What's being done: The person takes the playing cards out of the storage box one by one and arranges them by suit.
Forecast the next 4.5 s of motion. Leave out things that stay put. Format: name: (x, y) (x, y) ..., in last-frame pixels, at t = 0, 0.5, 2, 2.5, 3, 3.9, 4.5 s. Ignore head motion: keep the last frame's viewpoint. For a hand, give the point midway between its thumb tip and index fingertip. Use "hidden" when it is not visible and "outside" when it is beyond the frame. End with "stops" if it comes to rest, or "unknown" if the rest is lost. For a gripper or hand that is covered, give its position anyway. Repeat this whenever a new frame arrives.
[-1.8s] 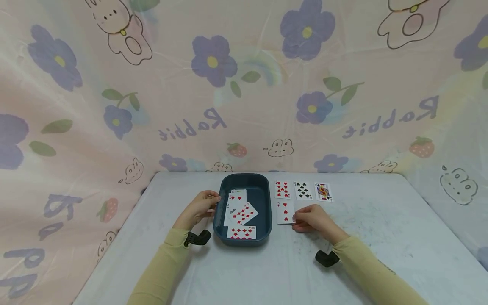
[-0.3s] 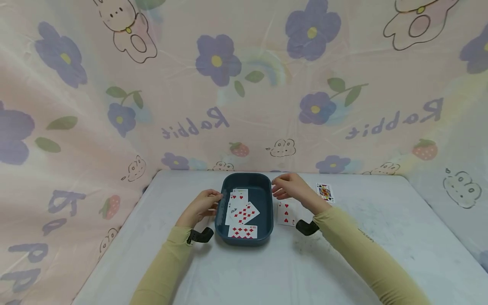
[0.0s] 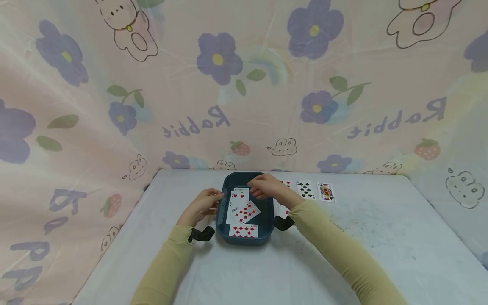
nine of diamonds card: (246, 213) (246, 213) (241, 212) (254, 181) (285, 175) (342, 183) (350, 191)
right hand: (252, 184) (246, 189) (245, 203) (268, 184) (296, 184) (353, 193) (362, 199)

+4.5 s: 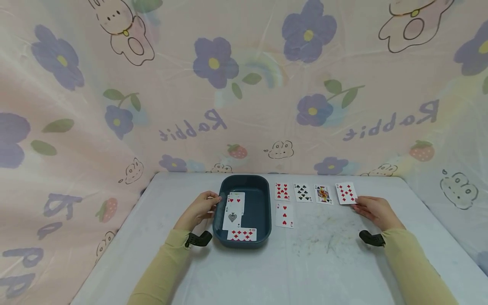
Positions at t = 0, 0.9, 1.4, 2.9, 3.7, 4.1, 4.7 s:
ace of spades card: (233, 218) (233, 218) (233, 218) (233, 218) (232, 225) (241, 227) (237, 220)

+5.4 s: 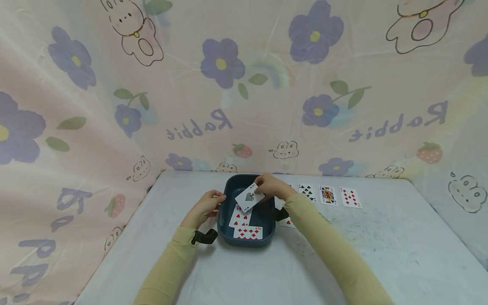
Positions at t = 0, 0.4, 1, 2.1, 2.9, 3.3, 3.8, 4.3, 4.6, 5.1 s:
ace of spades card: (250, 197) (259, 191) (290, 193) (337, 216) (334, 218) stops
right hand: (255, 192) (267, 184) (301, 190) (350, 226) (348, 225) (349, 225) (351, 225) (345, 216) (313, 200) (260, 189)

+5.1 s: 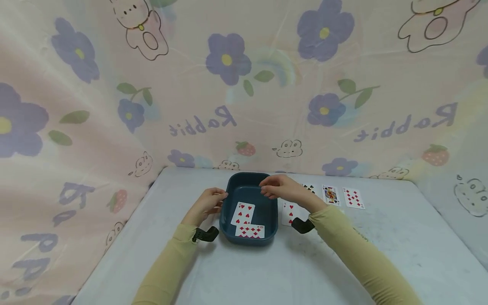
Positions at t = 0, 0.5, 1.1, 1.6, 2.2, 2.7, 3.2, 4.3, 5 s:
six of hearts card: (243, 213) (243, 213) (242, 216) (242, 223) (244, 221) (245, 214) (251, 199) (292, 195) (302, 239)
right hand: (264, 188) (245, 192) (245, 198) (244, 201) (244, 209) (248, 204) (261, 190) (304, 203) (313, 242)

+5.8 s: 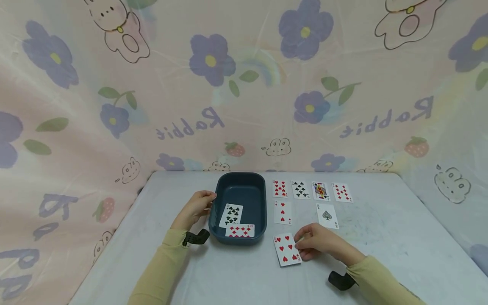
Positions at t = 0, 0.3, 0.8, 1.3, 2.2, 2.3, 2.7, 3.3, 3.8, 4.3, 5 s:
right hand: (297, 247) (298, 243) (299, 242) (292, 225) (238, 187) (234, 189) (228, 193) (227, 200) (228, 204) (229, 208) (234, 208)

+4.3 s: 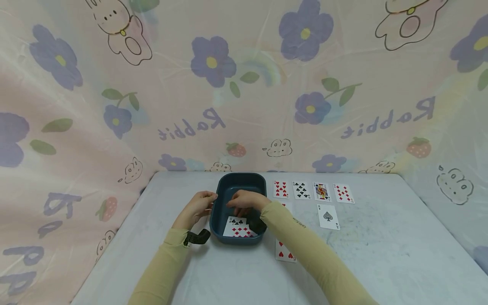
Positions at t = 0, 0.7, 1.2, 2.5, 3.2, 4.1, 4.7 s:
nine of clubs card: (236, 224) (236, 214) (242, 202) (273, 194) (301, 210) (306, 213) (305, 214)
right hand: (230, 209) (235, 208) (243, 195) (283, 194) (311, 216) (319, 214) (325, 211)

